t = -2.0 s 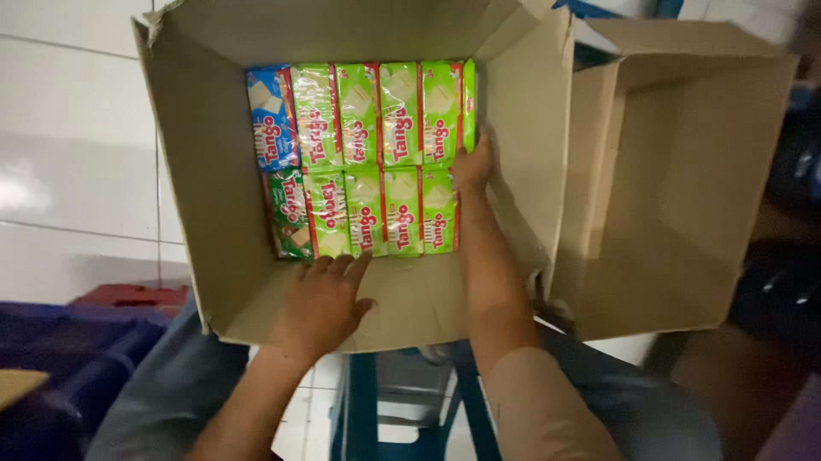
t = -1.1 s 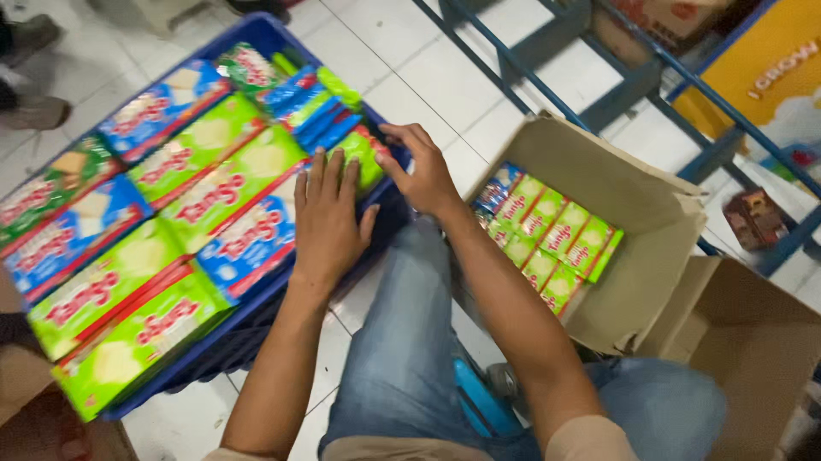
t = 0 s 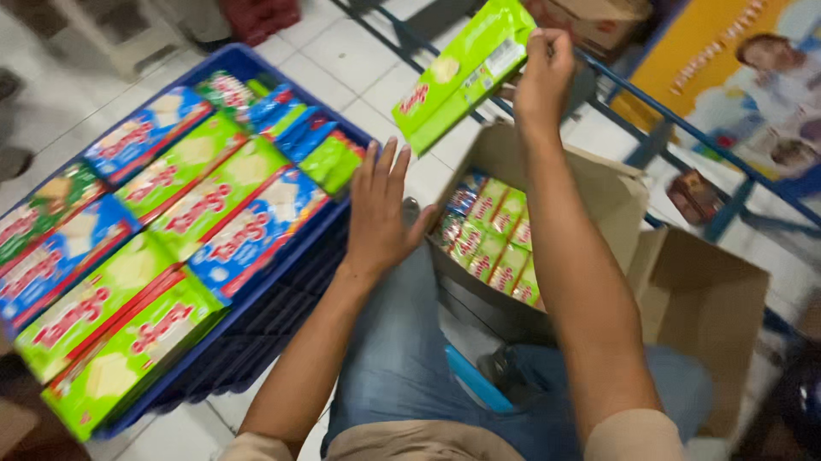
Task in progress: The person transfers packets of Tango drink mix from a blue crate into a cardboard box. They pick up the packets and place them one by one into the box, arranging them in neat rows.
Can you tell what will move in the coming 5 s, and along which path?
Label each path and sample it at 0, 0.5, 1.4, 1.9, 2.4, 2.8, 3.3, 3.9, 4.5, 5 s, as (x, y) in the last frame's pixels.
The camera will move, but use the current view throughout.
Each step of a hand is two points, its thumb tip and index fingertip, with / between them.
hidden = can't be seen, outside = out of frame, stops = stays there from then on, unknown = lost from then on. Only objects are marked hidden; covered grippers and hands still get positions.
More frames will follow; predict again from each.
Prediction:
green Tango packet: (462, 74) (586, 198) (579, 248) (578, 253) (537, 167) (517, 157) (597, 213) stops
left hand: (435, 205)/(408, 151) (568, 242)/(555, 188) (525, 268)/(521, 255) (518, 273)/(515, 263) (477, 225)/(471, 209) (483, 260)/(471, 240) (489, 261)/(475, 242) (448, 256)/(435, 246) (514, 220)/(506, 222) (427, 156)/(416, 138)
right hand: (537, 36)/(533, 47) (562, 221)/(580, 213) (566, 262)/(580, 257) (551, 275)/(566, 261) (496, 194)/(514, 182) (479, 195)/(501, 177) (486, 191)/(495, 185) (479, 185)/(485, 179) (501, 263)/(497, 260) (570, 203)/(563, 188)

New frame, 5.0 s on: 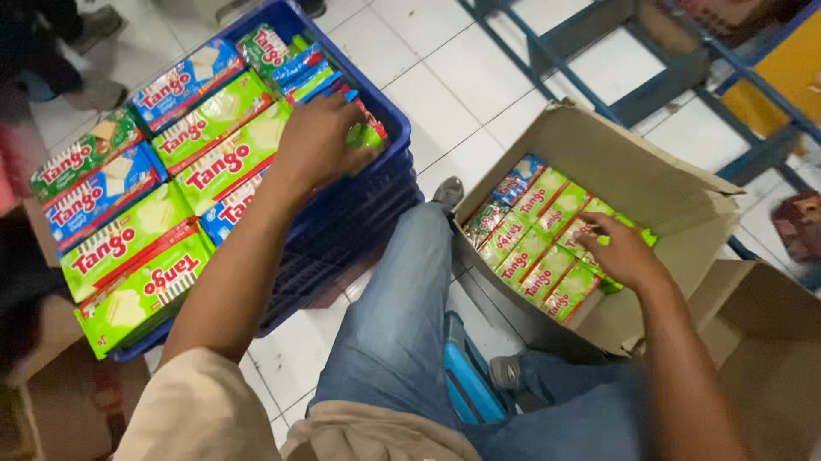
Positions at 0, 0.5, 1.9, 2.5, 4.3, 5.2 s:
blue Tango packet: (298, 64) (298, 64) (298, 64) (304, 62) hidden (613, 293)
left hand: (371, 152)/(361, 126) (360, 162)/(332, 148) (346, 142)/(332, 146) (279, 65)/(268, 53) unknown
right hand: (578, 238)/(576, 215) (595, 272)/(602, 254) (602, 277)/(611, 259) (598, 276)/(603, 261) (638, 244)/(637, 229) (676, 301)/(681, 290)

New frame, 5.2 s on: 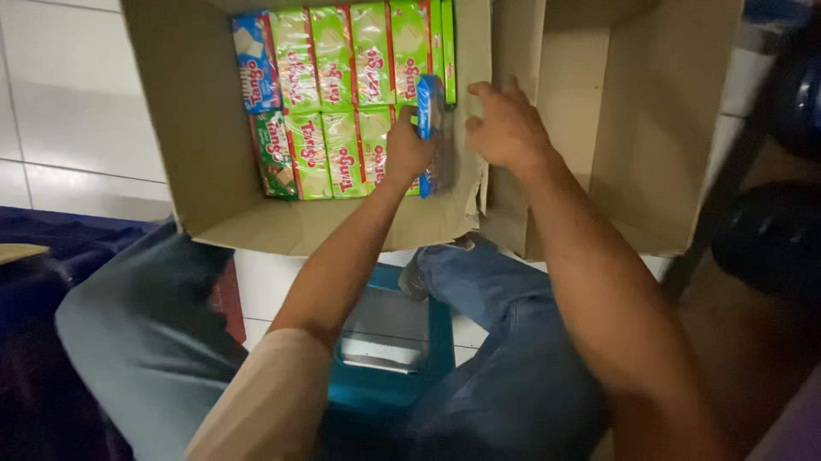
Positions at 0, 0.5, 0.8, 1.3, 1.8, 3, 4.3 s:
blue Tango packet: (430, 132) (442, 144) (446, 140) (447, 136) (444, 136) (438, 142) (438, 142)
left hand: (433, 135)/(424, 117) (443, 158)/(434, 143) (452, 154)/(461, 130) (457, 180)/(451, 159) (459, 164)/(460, 133) (403, 178)/(400, 173) outside
right hand: (473, 116)/(475, 88) (468, 116)/(459, 83) (490, 110)/(475, 78) (499, 114)/(478, 81) (500, 112)/(477, 82) (470, 110)/(464, 86) (387, 201)/(386, 167)

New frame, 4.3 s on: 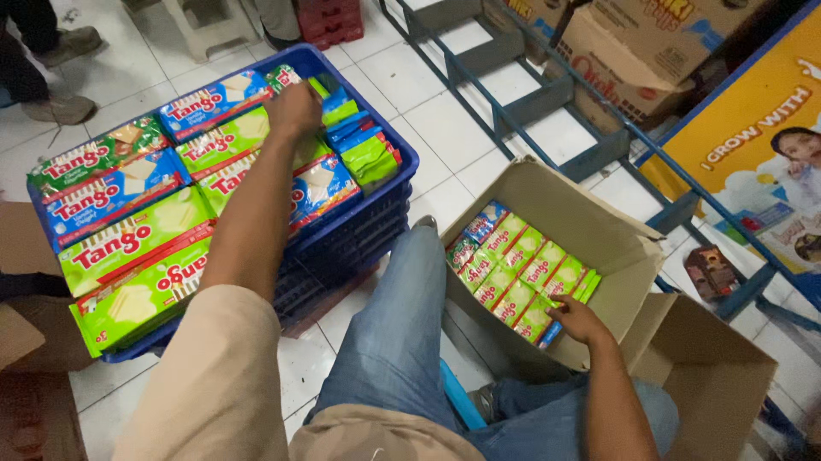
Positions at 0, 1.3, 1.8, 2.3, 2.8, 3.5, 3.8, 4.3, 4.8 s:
blue Tango packet: (335, 101) (589, 308) (572, 326) (556, 328) (559, 326) (556, 332) (557, 330) (554, 347) (554, 347)
left hand: (313, 98)/(317, 100) (557, 258)/(567, 248) (516, 263)/(527, 261) (512, 274)/(520, 271) (512, 278)/(518, 275) (516, 280)/(519, 277) (515, 281)/(518, 278) (497, 286)/(492, 288) (485, 291)/(486, 290)
right hand: (547, 310)/(551, 298) (584, 316)/(597, 312) (558, 343)/(564, 344) (540, 339)/(553, 342) (539, 334)/(553, 331) (539, 336)/(541, 337) (535, 333)/(538, 335) (506, 312)/(505, 320) (525, 293)/(527, 294)

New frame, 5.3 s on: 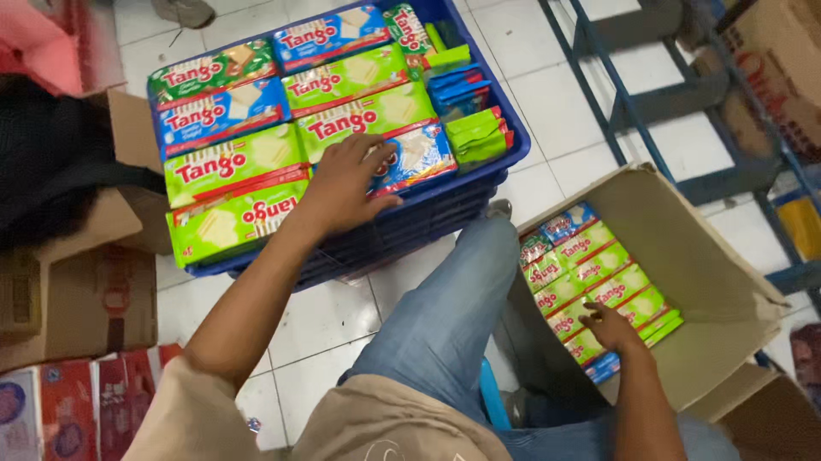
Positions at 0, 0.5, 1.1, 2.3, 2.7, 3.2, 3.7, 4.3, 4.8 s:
stack of blue Tango packets: (404, 160) (394, 157) (602, 205) (587, 215) (590, 217) (580, 218) (572, 217) (578, 213) (578, 214)
left hand: (397, 198)/(395, 151) (394, 197)/(398, 134) (586, 247)/(608, 155) (587, 233)/(586, 209) (583, 246)/(597, 222) (566, 250)/(585, 235) (568, 248)/(577, 230) (559, 247)/(575, 232) (564, 245)/(586, 234)
right hand: (578, 316)/(582, 303) (585, 333)/(589, 319) (592, 328)/(596, 314) (589, 320)/(584, 306) (584, 323)/(579, 310) (583, 324)/(580, 308) (582, 325)/(579, 310) (539, 315)/(538, 320) (569, 263)/(580, 254)

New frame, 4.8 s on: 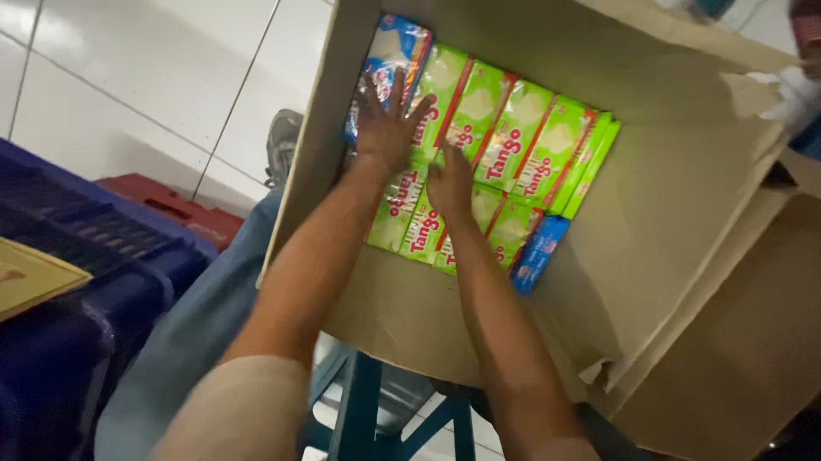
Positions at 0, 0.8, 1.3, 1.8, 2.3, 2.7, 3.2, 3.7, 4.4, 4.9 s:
bunch of green Tango packets: hidden hidden outside outside outside hidden (430, 221) (373, 184) (381, 199) (375, 186)
left hand: (404, 142)/(425, 96) (353, 119)/(332, 45) (259, 335)/(267, 274) unknown
right hand: (428, 163)/(437, 134) (381, 122)/(418, 71) (377, 216)/(382, 187) (319, 374)/(306, 308) outside/(321, 389) outside/(297, 437) (413, 290)/(443, 244) (367, 197)/(380, 194) (371, 203)/(391, 201) (366, 195)/(380, 193)

